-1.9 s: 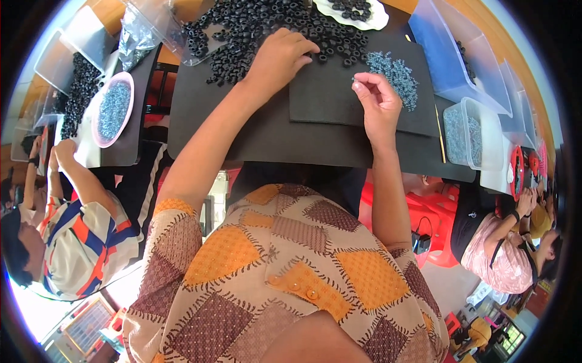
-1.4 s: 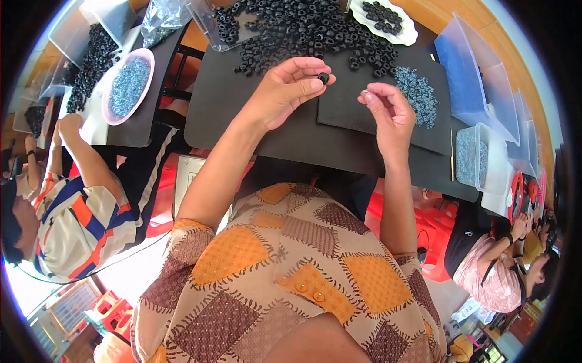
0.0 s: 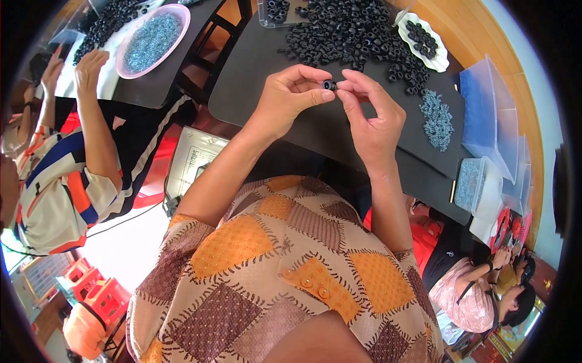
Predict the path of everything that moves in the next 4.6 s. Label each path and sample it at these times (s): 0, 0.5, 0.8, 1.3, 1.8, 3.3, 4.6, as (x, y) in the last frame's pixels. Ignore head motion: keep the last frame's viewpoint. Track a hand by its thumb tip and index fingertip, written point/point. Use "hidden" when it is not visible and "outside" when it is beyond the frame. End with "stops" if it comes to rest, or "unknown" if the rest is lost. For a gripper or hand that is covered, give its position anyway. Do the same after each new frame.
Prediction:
black plastic cord-lock housing: (329, 85) (286, 80) (285, 78) (305, 84) (330, 95) (313, 96) (304, 94)
black plastic cord-lock plunger: hidden hidden hidden (345, 74) (350, 95) (318, 98) hidden
left hand: (330, 96)/(328, 77) (283, 87)/(284, 72) (277, 84)/(282, 70) (299, 92)/(300, 75) (322, 100)/(326, 86) (310, 101)/(315, 86) (306, 99)/(308, 88)
right hand: (343, 91)/(342, 81) (353, 69)/(350, 60) (328, 64)/(328, 57) (344, 80)/(344, 74) (348, 101)/(351, 89) (318, 104)/(322, 96) (308, 94)/(312, 91)

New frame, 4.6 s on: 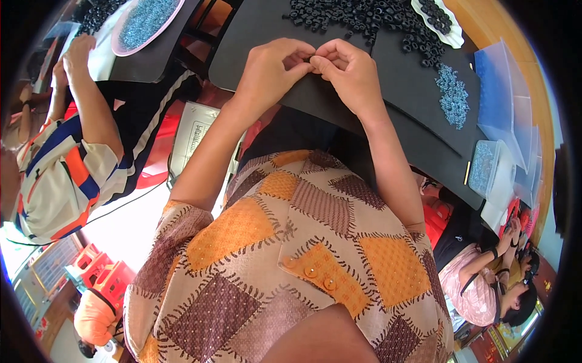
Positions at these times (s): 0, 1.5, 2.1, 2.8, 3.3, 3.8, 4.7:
left hand: (309, 65)/(311, 54) (300, 70)/(297, 64) (297, 70)/(296, 66) (297, 67)/(296, 59) (340, 92)/(346, 86) (339, 92)/(336, 94) (398, 48)/(398, 41)
right hand: (312, 60)/(315, 57) (264, 34)/(271, 47) (269, 32)/(281, 46) (287, 36)/(278, 38) (364, 95)/(362, 78) (471, 71)/(477, 65) (445, 79)/(448, 76)

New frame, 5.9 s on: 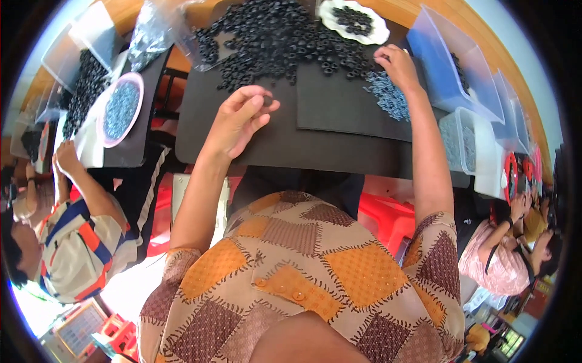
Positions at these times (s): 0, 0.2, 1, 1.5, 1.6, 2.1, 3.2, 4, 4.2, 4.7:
black plastic cord-lock housing: (266, 100) (267, 95) (283, 103) (277, 102) (276, 101) (270, 109) (254, 115) (263, 119) (262, 122) (249, 123)
small blue metal spring: hidden hidden (292, 102) (285, 101) (285, 101) (276, 109) hidden hidden hidden hidden
black plastic cord-lock plunger: hidden hidden hidden hidden hidden hidden (284, 81) (273, 121) (269, 122) (254, 124)
left hand: (259, 99)/(262, 94) (256, 97)/(261, 89) (282, 112)/(283, 91) (276, 108)/(277, 91) (274, 107)/(272, 92) (269, 116)/(267, 98) (254, 122)/(250, 110) (264, 128)/(262, 113) (262, 129)/(262, 116) (249, 127)/(246, 119)
right hand: (378, 59)/(379, 57) (378, 57)/(379, 55) (291, 107)/(290, 97) (286, 105)/(286, 93) (285, 106)/(285, 97) (282, 107)/(280, 102) (283, 85)/(281, 80) (274, 126)/(277, 119) (270, 126)/(273, 120) (258, 125)/(257, 118)

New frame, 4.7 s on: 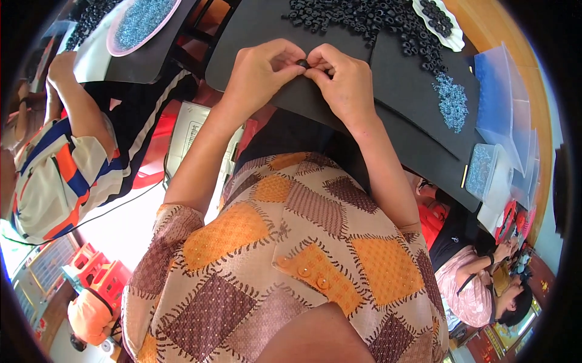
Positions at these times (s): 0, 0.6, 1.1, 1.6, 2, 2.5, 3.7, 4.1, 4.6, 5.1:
black plastic cord-lock housing: (302, 64) (306, 64) (308, 64) (309, 64) (310, 65) hidden (329, 75) (319, 70) (320, 68) (320, 64)
black plastic cord-lock plunger: (307, 66) hidden hidden hidden hidden hidden (344, 79) hidden hidden hidden
left hand: (300, 68)/(300, 58) (304, 69)/(305, 56) (318, 71)/(320, 57) (310, 71)/(309, 61) (306, 71)/(302, 60) (307, 73)/(305, 61) (325, 80)/(328, 68) (317, 76)/(321, 65) (319, 76)/(319, 65) (321, 75)/(323, 61)
right hand: (310, 69)/(314, 61) (317, 69)/(318, 58) (317, 67)/(323, 62) (310, 65)/(319, 64) (294, 19)/(294, 19) (280, 28)/(272, 37) (340, 83)/(339, 64) (330, 75)/(331, 62) stops

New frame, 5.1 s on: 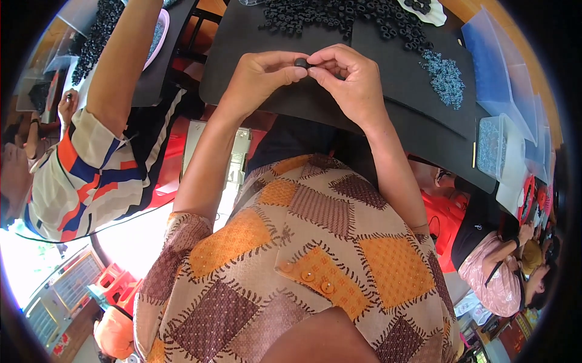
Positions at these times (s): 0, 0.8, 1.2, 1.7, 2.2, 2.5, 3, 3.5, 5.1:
black plastic cord-lock housing: (301, 63) (301, 59) (297, 58) (293, 60) (292, 59) (293, 60) (290, 63) (286, 65) hidden
left hand: (303, 72)/(305, 60) (298, 64)/(303, 50) (293, 64)/(294, 52) (288, 67)/(290, 55) (287, 65)/(290, 55) (287, 66)/(291, 53) (284, 69)/(287, 55) (284, 69)/(283, 52) (283, 74)/(279, 68)
right hand: (312, 70)/(311, 60) (308, 67)/(309, 59) (306, 64)/(305, 59) (305, 66)/(301, 58) (303, 67)/(301, 58) (302, 69)/(302, 59) (290, 69)/(296, 56) (293, 69)/(294, 58) (246, 41)/(257, 46)

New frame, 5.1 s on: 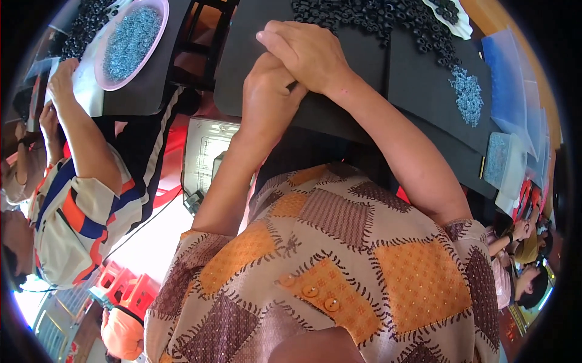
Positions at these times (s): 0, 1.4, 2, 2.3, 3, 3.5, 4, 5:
small blue metal spring: hidden hidden hidden hidden (443, 78) (425, 74) (422, 68) (434, 73)
left hand: (308, 81)/(304, 73) (342, 92)/(346, 74) (344, 94)/(352, 80) (343, 95)/(350, 83) (423, 89)/(425, 69) (418, 74)/(417, 68) (417, 70)/(415, 64) (423, 71)/(427, 65)
right hand: (265, 39)/(274, 44) (521, 86)/(534, 81) (464, 69)/(465, 66) (461, 73)/(463, 72) (443, 81)/(449, 75) (426, 75)/(425, 73) (423, 70)/(417, 72) (447, 71)/(448, 67)

